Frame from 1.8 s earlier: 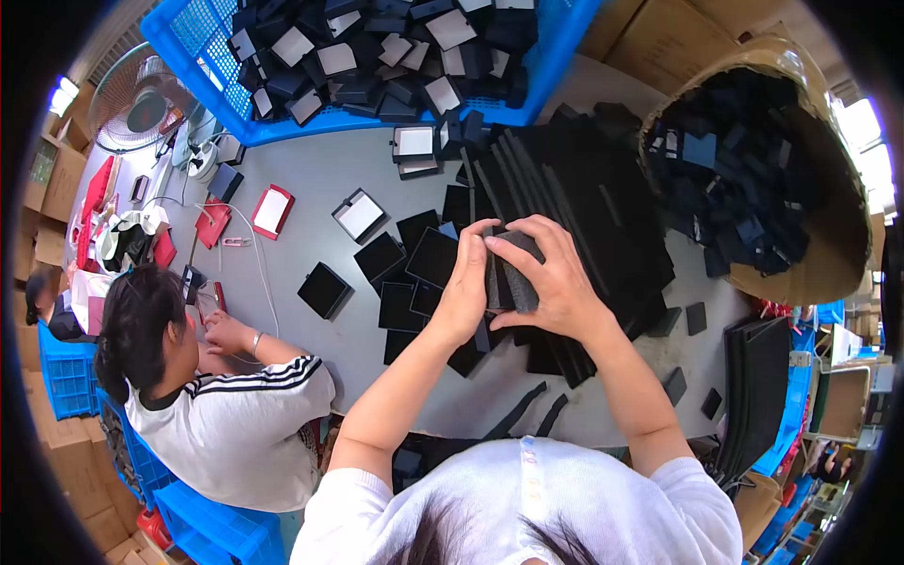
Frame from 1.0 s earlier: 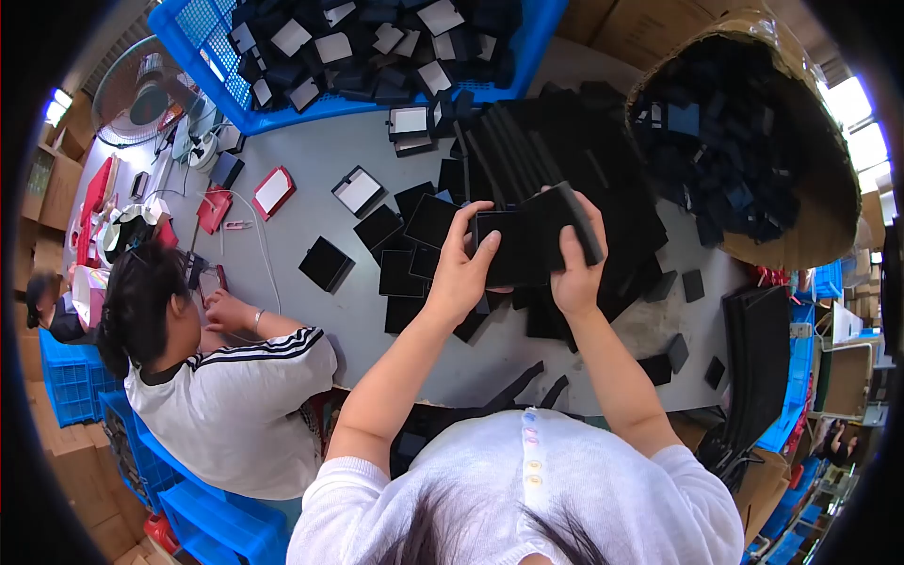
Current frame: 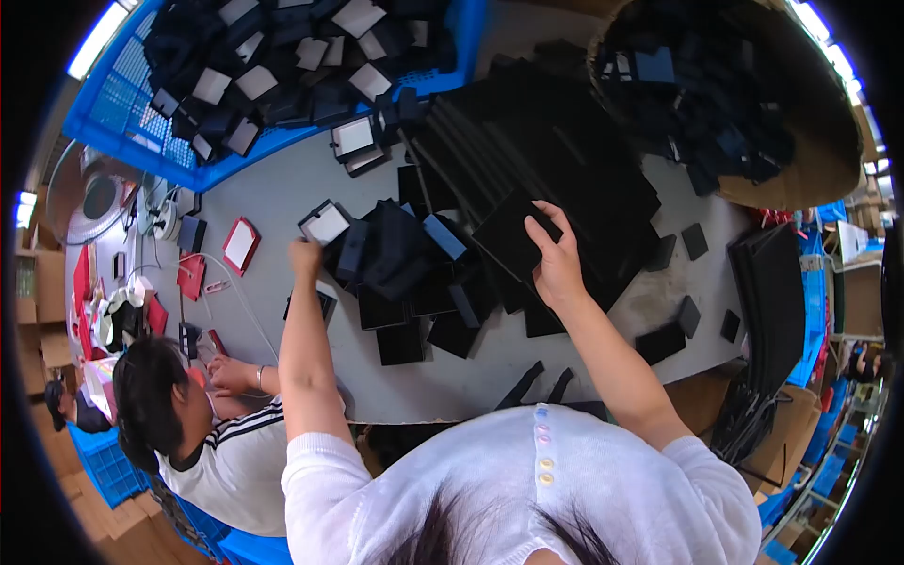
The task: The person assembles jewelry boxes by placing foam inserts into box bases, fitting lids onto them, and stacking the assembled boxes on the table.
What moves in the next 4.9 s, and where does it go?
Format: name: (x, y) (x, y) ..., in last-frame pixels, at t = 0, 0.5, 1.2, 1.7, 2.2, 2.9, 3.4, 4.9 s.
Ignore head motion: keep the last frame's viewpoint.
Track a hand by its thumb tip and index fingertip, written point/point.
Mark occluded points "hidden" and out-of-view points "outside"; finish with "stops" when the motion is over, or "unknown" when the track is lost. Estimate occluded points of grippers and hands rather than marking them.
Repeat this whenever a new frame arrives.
dark blue box tray with white interior: (325, 223) (500, 263) (389, 247) hidden hidden hidden hidden hidden
dark blue box tray with white interior: (353, 137) (353, 137) (353, 137) (334, 141) (421, 185) (684, 361) (699, 306) (443, 196)
black foam inserts: (514, 236) (505, 266) hidden hidden hidden hidden hidden hidden
black foam insert stack: (660, 343) (660, 343) (661, 343) (654, 317) (727, 304) hidden hidden (562, 202)
left hand: (315, 236)/(312, 244) (466, 239)/(479, 219) (379, 217)/(359, 195) (329, 157)/(323, 141) (492, 138)/(480, 100) (716, 329)/(715, 341) (717, 252)/(742, 276) (461, 210)/(461, 193)
right hand: (533, 217)/(534, 202) (522, 233)/(519, 212) (653, 332)/(681, 330) (627, 342)/(653, 323) (672, 330)/(711, 304) (730, 334)/(750, 322) (702, 384)/(736, 340) (550, 187)/(558, 162)

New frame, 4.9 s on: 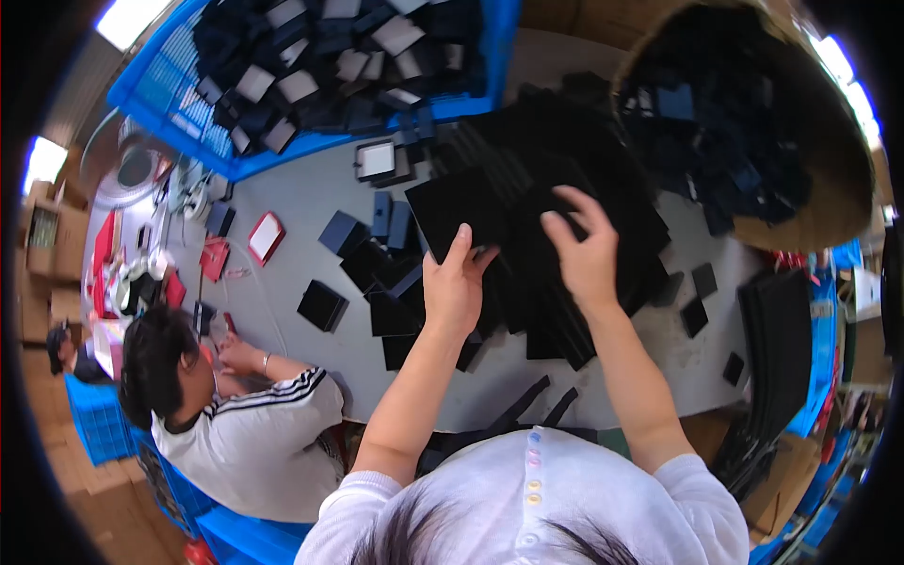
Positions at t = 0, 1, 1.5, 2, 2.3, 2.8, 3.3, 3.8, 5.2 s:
dark blue box tray with white interior: (374, 160) (374, 155) (445, 236) (421, 370) (448, 423) (467, 465) (482, 469) (491, 442) (423, 306)
black foam insert stack: (558, 226) (528, 198) (480, 232) (487, 315) (490, 363) (493, 435) (508, 438) (527, 422) (494, 355)
left hand: (468, 226)/(470, 211) (369, 170)/(359, 158) (421, 234)/(408, 199) (391, 366)/(371, 344) (415, 426)/(397, 408) (442, 460)/(421, 443) (463, 465)/(442, 445) (471, 440)/(453, 418) (439, 332)/(396, 270)
right hand: (551, 212)/(563, 190) (520, 171)/(515, 177) (466, 206)/(469, 203) (417, 335)/(422, 333) (443, 392)/(441, 390) (472, 420)/(467, 422) (489, 423)/(486, 423) (514, 399)/(508, 401) (474, 316)/(471, 311)

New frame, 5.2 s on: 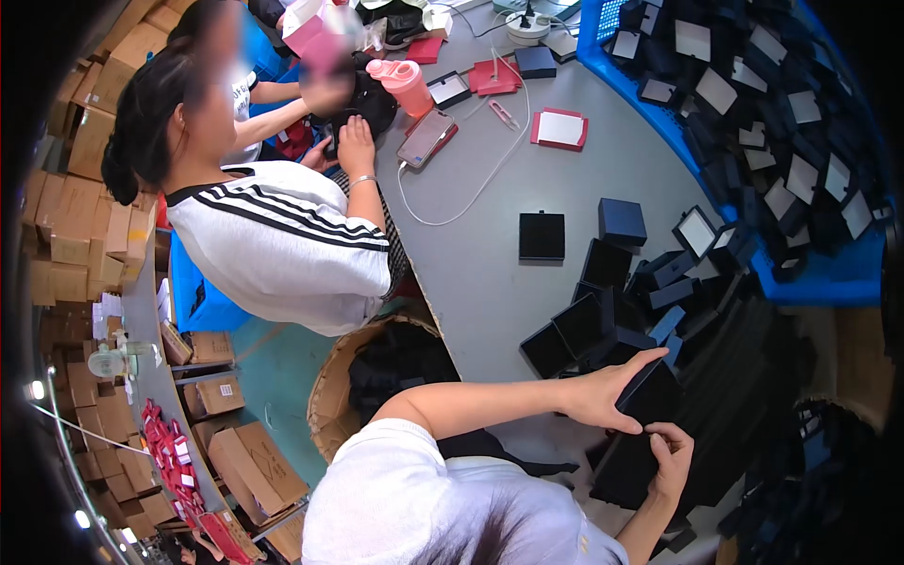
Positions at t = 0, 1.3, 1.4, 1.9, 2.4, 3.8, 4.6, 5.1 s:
dark blue box tray with white interior: (651, 395) (634, 363) (633, 360) (616, 448) (599, 472) hidden hidden hidden
dark blue box tray with white interior: (695, 232) (695, 232) (695, 232) (695, 232) (695, 232) (699, 236) (687, 425) (684, 421)
black foam insert stack: (626, 469) (583, 509) (573, 511) (589, 496) (582, 506) (637, 456) (686, 426) (684, 418)
left hand: (639, 429)/(666, 346) (620, 378)/(652, 308) (626, 376)/(647, 305) (598, 464)/(658, 413) (588, 488)/(638, 439) (684, 225)/(682, 220) (701, 402)/(708, 381) (676, 438)/(708, 379)
right hand: (653, 436)/(652, 427) (584, 494)/(586, 486) (574, 497)/(569, 492) (586, 529)/(590, 476) (568, 526)/(584, 479) (621, 483)/(641, 438) (660, 444)/(699, 407) (691, 429)/(720, 398)

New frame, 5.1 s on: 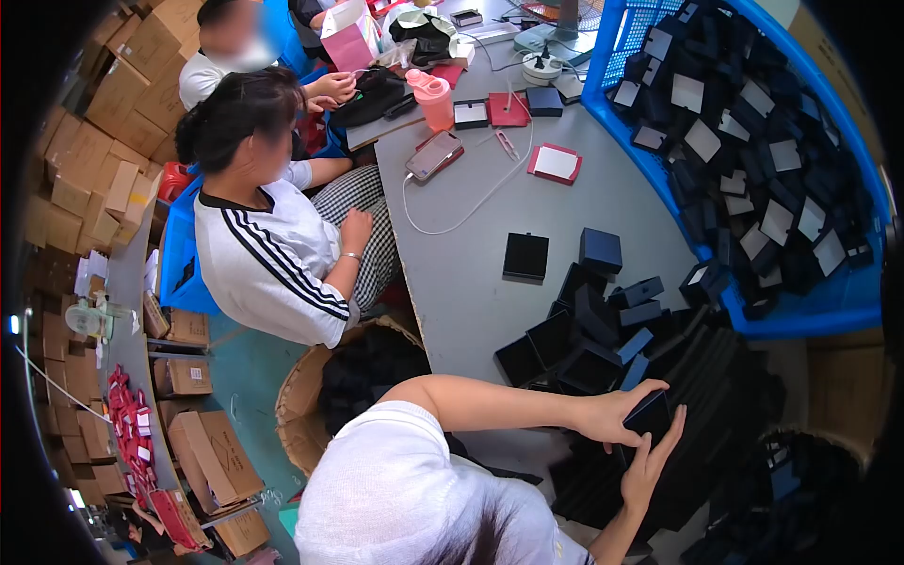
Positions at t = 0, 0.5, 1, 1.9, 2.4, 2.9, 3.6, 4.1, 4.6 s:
dark blue box tray with white interior: (647, 421) (623, 406) (598, 349) (580, 311) hidden hidden hidden hidden hidden
dark blue box tray with white interior: (703, 284) (703, 284) (703, 284) (703, 284) (703, 284) (703, 272) (672, 340) (626, 486) (629, 487)
black foam insert stack: (647, 421) (622, 405) (596, 346) (573, 306) hidden hidden hidden hidden hidden
black foam square: hidden hidden hidden hidden hidden hidden (626, 564) (630, 497) (628, 490)
left hand: (639, 438)/(671, 386) (637, 402)/(647, 373) (604, 363)/(601, 307) (573, 315)/(566, 263) (650, 262)/(657, 220) (712, 281)/(701, 269) (664, 382)/(675, 347) (603, 499)/(663, 464) (601, 505)/(665, 481)
right hand: (654, 432)/(683, 407) (654, 447)/(684, 400) outside (759, 509)/(776, 494) (659, 535)/(672, 531) (670, 543)/(678, 548) (625, 562)/(622, 563) (609, 503)/(643, 471) (656, 489)/(674, 465)

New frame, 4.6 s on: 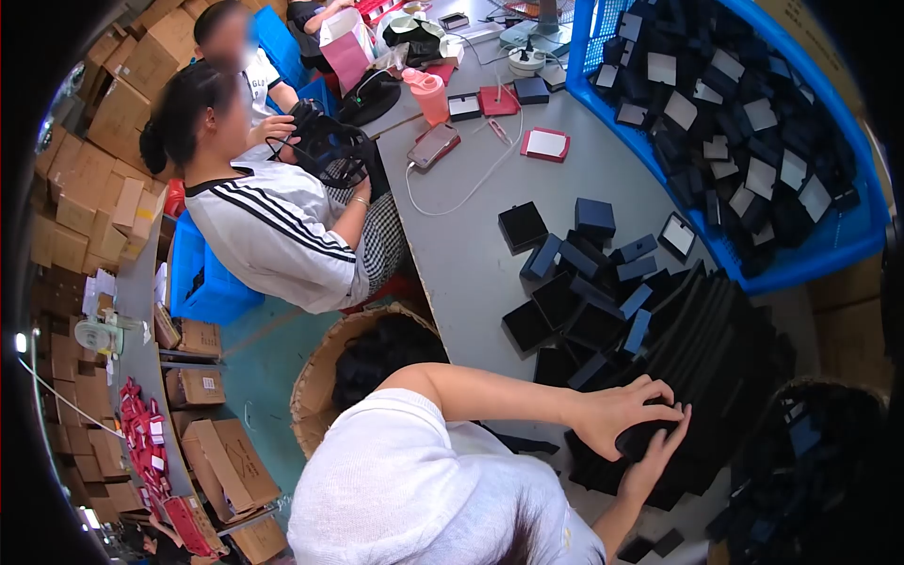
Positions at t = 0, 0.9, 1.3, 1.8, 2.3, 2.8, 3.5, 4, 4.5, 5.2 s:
dark blue box tray with white interior: (646, 432) (645, 416) (642, 406) (634, 329) hidden hidden hidden hidden hidden hidden
dark blue box tray with white interior: (678, 236) (678, 236) (678, 236) (678, 236) (670, 219) (676, 398) (648, 373) (613, 338) (613, 338) hidden
dark blue box tray with white interior: hidden hidden hidden (733, 220) (733, 220) (733, 220) (733, 220) (717, 207) (698, 229) (715, 411)
black foam square: (646, 432) (646, 416) (657, 409) hidden hidden hidden hidden hidden hidden hidden
black foam square: (636, 549) (636, 549) (636, 549) (638, 547) (633, 546) (681, 408) (664, 380) hidden hidden hidden
black foam square: (668, 542) (668, 542) (668, 542) (668, 542) (668, 542) (668, 542) (668, 542) (678, 527) (714, 508) (736, 434)
left hand: (619, 450)/(681, 415) (647, 413)/(665, 368) (644, 422)/(669, 367) (677, 264)/(688, 233) (663, 212)/(657, 201) (707, 387)/(717, 368) (677, 395)/(717, 345) (721, 213)/(697, 201) (702, 227)/(702, 200) (730, 423)/(747, 400)
right hand: (674, 429)/(688, 406) (671, 419)/(677, 409) (651, 424)/(692, 404) (658, 537)/(671, 550) (638, 538)/(648, 553) (672, 434)/(710, 408) (727, 468)/(739, 463) (671, 517)/(691, 531) (717, 517)/(729, 523) (718, 435)/(755, 422)

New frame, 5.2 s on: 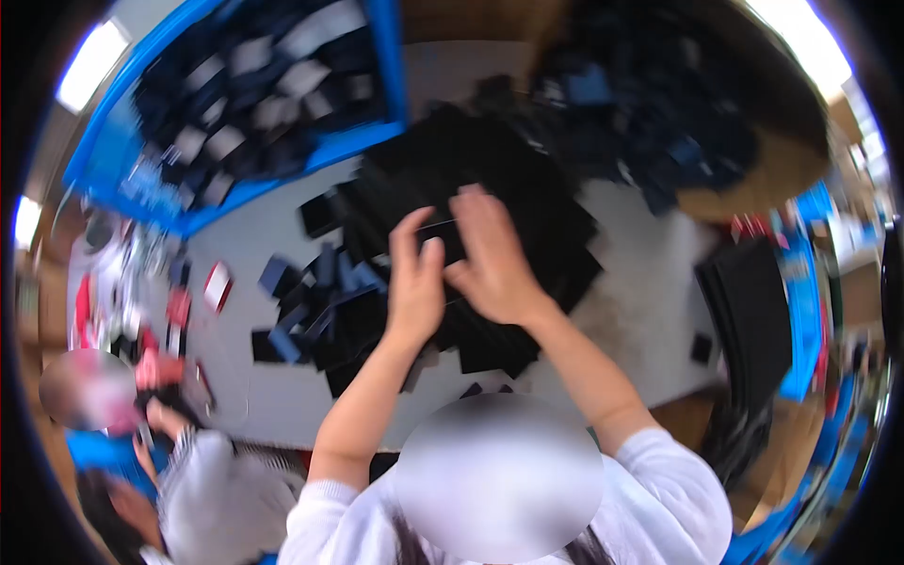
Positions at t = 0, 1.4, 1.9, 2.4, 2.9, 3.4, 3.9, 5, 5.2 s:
dark blue box tray with white interior: (445, 247) hidden (360, 317) (360, 317) (360, 317) hidden hidden hidden hidden
dark blue box tray with white interior: hidden (286, 152) (281, 221) (438, 308) (439, 319) (410, 309) (365, 320) hidden hidden
dark blue box tray: hidden hidden (303, 200) (303, 200) (303, 200) (303, 200) (307, 192) (328, 288) hidden
black foam square: (701, 347) (698, 350) (634, 239) (419, 320) (428, 325) (387, 299) hidden hidden hidden
black foam square: (503, 179) (503, 179) (503, 179) hidden hidden hidden (518, 178) (332, 290) hidden
left hand: (443, 247)/(431, 213) (311, 158)/(287, 132) (270, 222)/(271, 215) (406, 312)/(394, 276) (435, 332)/(407, 282) (377, 304)/(358, 255) (323, 196)/(288, 180) (334, 302)/(296, 250) (377, 249)/(358, 199)
right hand: (453, 265)/(467, 204) (692, 350)/(709, 350) (630, 254)/(645, 234) (441, 333)/(422, 296) (452, 321)/(440, 278) (459, 242)/(468, 205) (505, 191)/(523, 163) (490, 234)/(494, 208) (526, 196)/(549, 186)

